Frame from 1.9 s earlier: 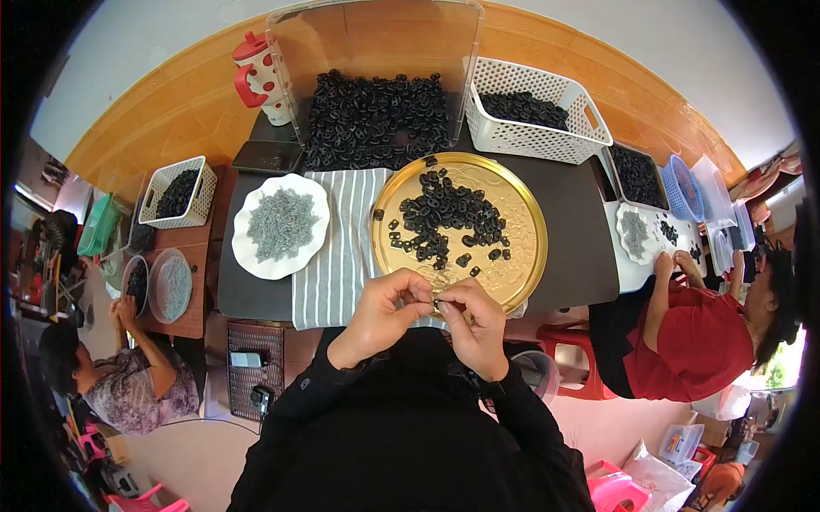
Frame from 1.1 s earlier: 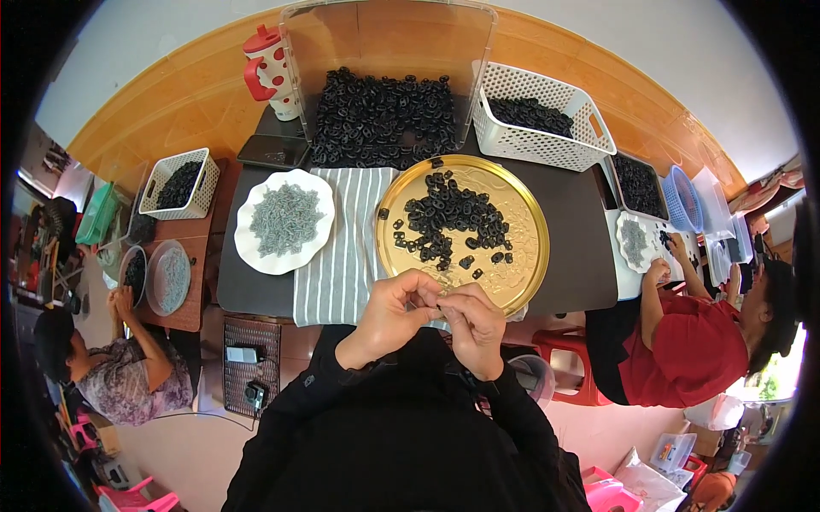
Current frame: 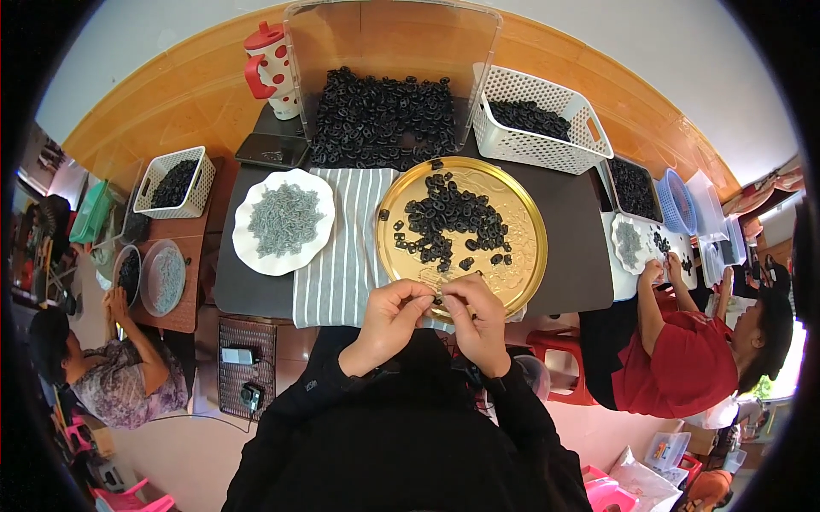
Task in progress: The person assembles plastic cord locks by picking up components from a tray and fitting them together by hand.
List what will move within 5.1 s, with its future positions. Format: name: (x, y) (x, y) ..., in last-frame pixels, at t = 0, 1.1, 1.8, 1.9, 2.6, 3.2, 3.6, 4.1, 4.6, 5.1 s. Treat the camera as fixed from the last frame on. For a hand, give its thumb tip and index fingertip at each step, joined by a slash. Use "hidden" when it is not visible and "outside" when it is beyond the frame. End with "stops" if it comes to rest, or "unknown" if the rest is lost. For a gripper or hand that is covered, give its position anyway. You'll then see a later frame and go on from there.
black cord lock base: (437, 301) (435, 304) (419, 303) (419, 303) (435, 301) stops
black cord lock shell: hidden hidden hidden hidden (465, 274) (458, 281) (444, 290) (437, 299) stops
left hand: (428, 298)/(433, 297) (427, 310)/(435, 295) (412, 305)/(421, 286) (412, 305)/(422, 286) (429, 302)/(438, 285) stops
right hand: (451, 297)/(447, 288) (448, 308)/(449, 291) (483, 254)/(481, 242) (483, 254)/(481, 243) (468, 281)/(471, 273) (466, 284)/(460, 273) (454, 288)/(449, 282) (447, 296)/(441, 292) (441, 304)/(438, 291) (436, 310)/(437, 289)

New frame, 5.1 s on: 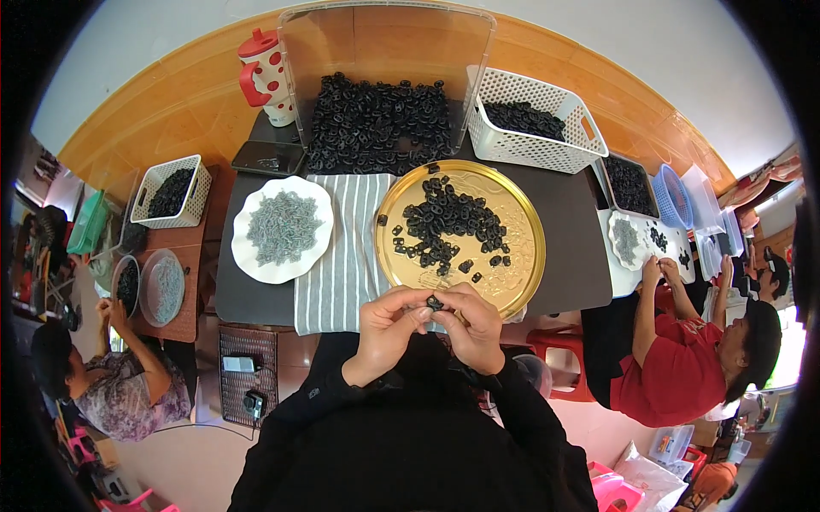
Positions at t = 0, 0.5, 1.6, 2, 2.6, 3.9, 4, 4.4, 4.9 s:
black cord lock shell: hidden hidden hidden (459, 223) (437, 302) (380, 288) (380, 287) hidden hidden
left hand: (427, 311)/(433, 292) (429, 316)/(435, 305) (413, 312)/(419, 298) (420, 315)/(426, 302) (427, 305)/(434, 288) (379, 296)/(378, 279) (380, 296)/(379, 280) (400, 287)/(403, 273) (404, 262)/(406, 247)
right hand: (437, 314)/(437, 292) (439, 318)/(442, 303) (462, 238)/(465, 235) (460, 232)/(466, 226) (449, 306)/(443, 296) (466, 292)/(462, 279) (464, 293)/(460, 279) (484, 291)/(480, 286) (477, 299)/(477, 297)

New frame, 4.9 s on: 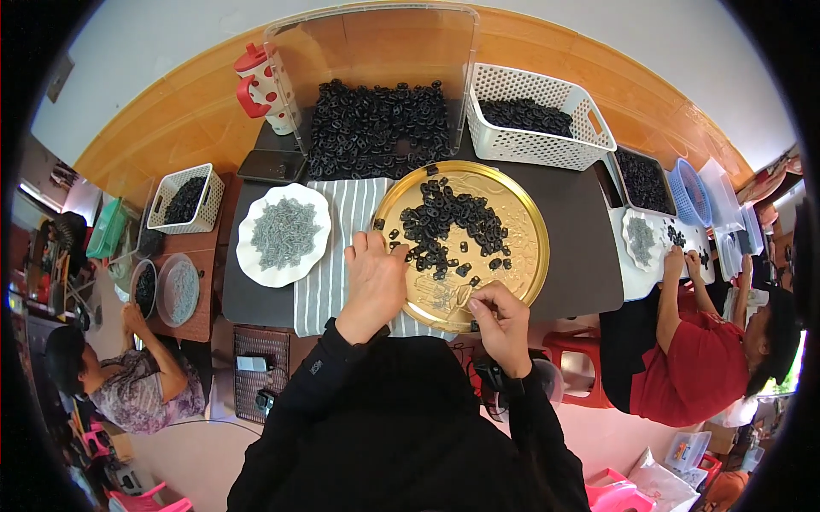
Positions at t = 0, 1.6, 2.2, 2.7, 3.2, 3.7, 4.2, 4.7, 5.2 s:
small metal spring clip: (466, 296) (430, 296) (417, 301) (416, 302) (415, 306) (417, 303) (416, 304) (419, 304) hidden
black cord lock base: hidden (421, 301) (412, 306) (413, 308) (413, 310) (415, 309) (414, 310) (418, 308) (410, 317)
left hand: (403, 265)/(405, 250) (413, 300)/(422, 291) (406, 306)/(414, 296) (405, 308)/(414, 296) (407, 311)/(414, 301) (406, 309)/(412, 299) (406, 311)/(412, 302) (407, 309)/(410, 301) (401, 320)/(408, 309)
right hand: (475, 303)/(476, 301) (438, 302)/(436, 300) (425, 302)/(425, 302) (425, 303)/(425, 305) (423, 306)/(423, 308) (428, 297)/(427, 295) (423, 303)/(420, 292) (430, 300)/(429, 298) (419, 311)/(422, 315)

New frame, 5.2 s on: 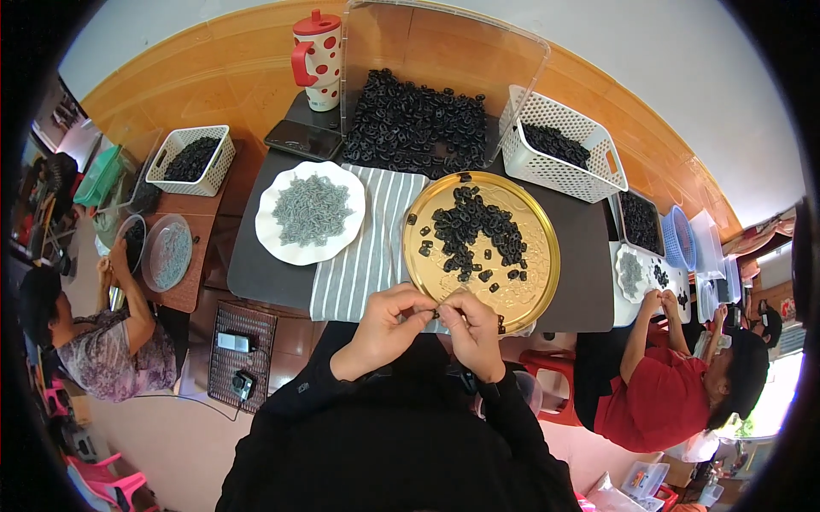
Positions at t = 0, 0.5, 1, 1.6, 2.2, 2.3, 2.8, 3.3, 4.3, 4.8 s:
black cord lock shell: hidden (403, 286) (405, 290) (420, 294) (418, 295) (418, 295) (418, 297) (415, 299) (422, 306) (424, 310)
black cord lock base: (436, 312) (402, 320) (379, 302) (410, 308) (412, 309) (412, 309) (413, 309) (414, 305) (421, 308) (423, 313)
left hand: (426, 315)/(436, 304) (395, 324)/(400, 311) (375, 307)/(380, 287) (405, 311)/(413, 288) (407, 312)/(415, 290) (407, 312)/(415, 290) (407, 312)/(415, 291) (409, 311)/(414, 290) (415, 315)/(420, 295) (418, 316)/(423, 301)
right hand: (444, 308)/(446, 312) (424, 310)/(420, 303) (417, 295)/(415, 281) (429, 295)/(424, 285) (429, 296)/(423, 289) (429, 297)/(424, 290) (428, 298)/(422, 292) (421, 307)/(417, 292) (427, 313)/(427, 293) (431, 314)/(431, 300)

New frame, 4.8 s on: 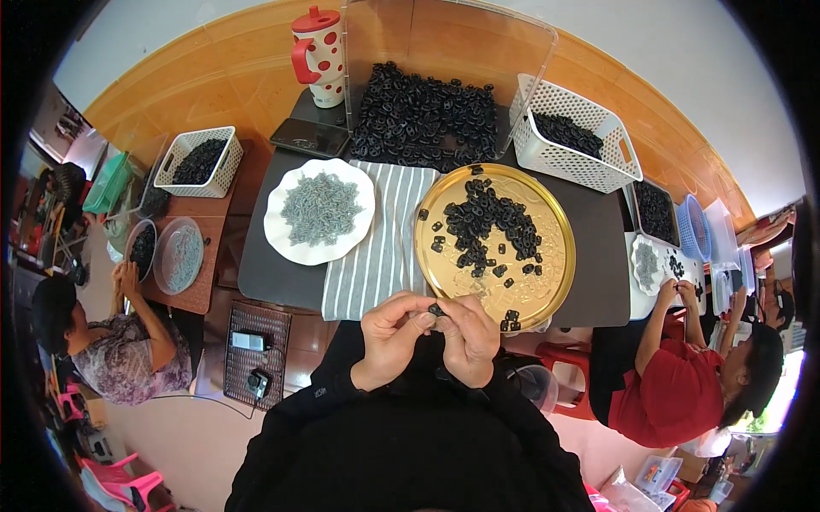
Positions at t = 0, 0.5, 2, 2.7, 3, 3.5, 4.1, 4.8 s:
small metal spring clip: hidden hidden (495, 290) (492, 305) (493, 305) (490, 309) (476, 307) (473, 310)
left hand: (430, 315)/(435, 300) (425, 311)/(426, 280) (451, 291)/(455, 284) (457, 291)/(462, 285) (459, 290)/(467, 287) (455, 289)/(460, 285) (463, 314)/(466, 306) (464, 315)/(465, 310)
right hand: (443, 314)/(443, 299) (574, 190)/(574, 183) (507, 289)/(507, 284) (497, 312)/(498, 308) (498, 312)/(499, 309) (496, 315)/(496, 312) (481, 313)/(482, 307) (481, 314)/(481, 308)

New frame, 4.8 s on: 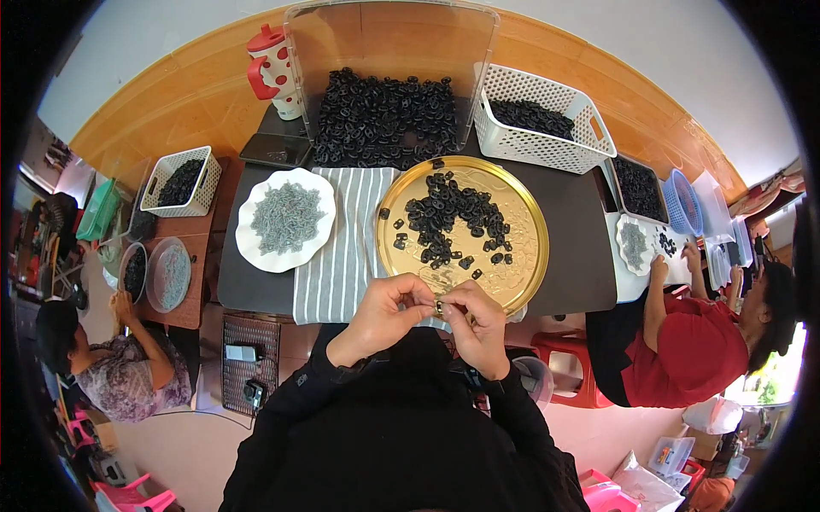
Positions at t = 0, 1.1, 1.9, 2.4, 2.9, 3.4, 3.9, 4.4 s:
black cord lock base: (438, 307) (424, 297) (426, 303) (427, 304) stops
black cord lock shell: (496, 259) (496, 259) (493, 271) (492, 278) (449, 287) (435, 294) (430, 299) (430, 300)
left hand: (431, 309)/(431, 303) (417, 300)/(422, 290) (418, 305)/(424, 288) (420, 305)/(427, 289) (428, 309)/(436, 286) (425, 309)/(432, 283) (423, 308)/(429, 288) (424, 309)/(429, 292)
right hand: (448, 307)/(447, 301) (470, 290)/(470, 287) (497, 277)/(501, 272) (495, 282)/(494, 272) (460, 287)/(453, 279) (444, 294)/(437, 286) (440, 299)/(434, 293) (440, 300)/(435, 296)

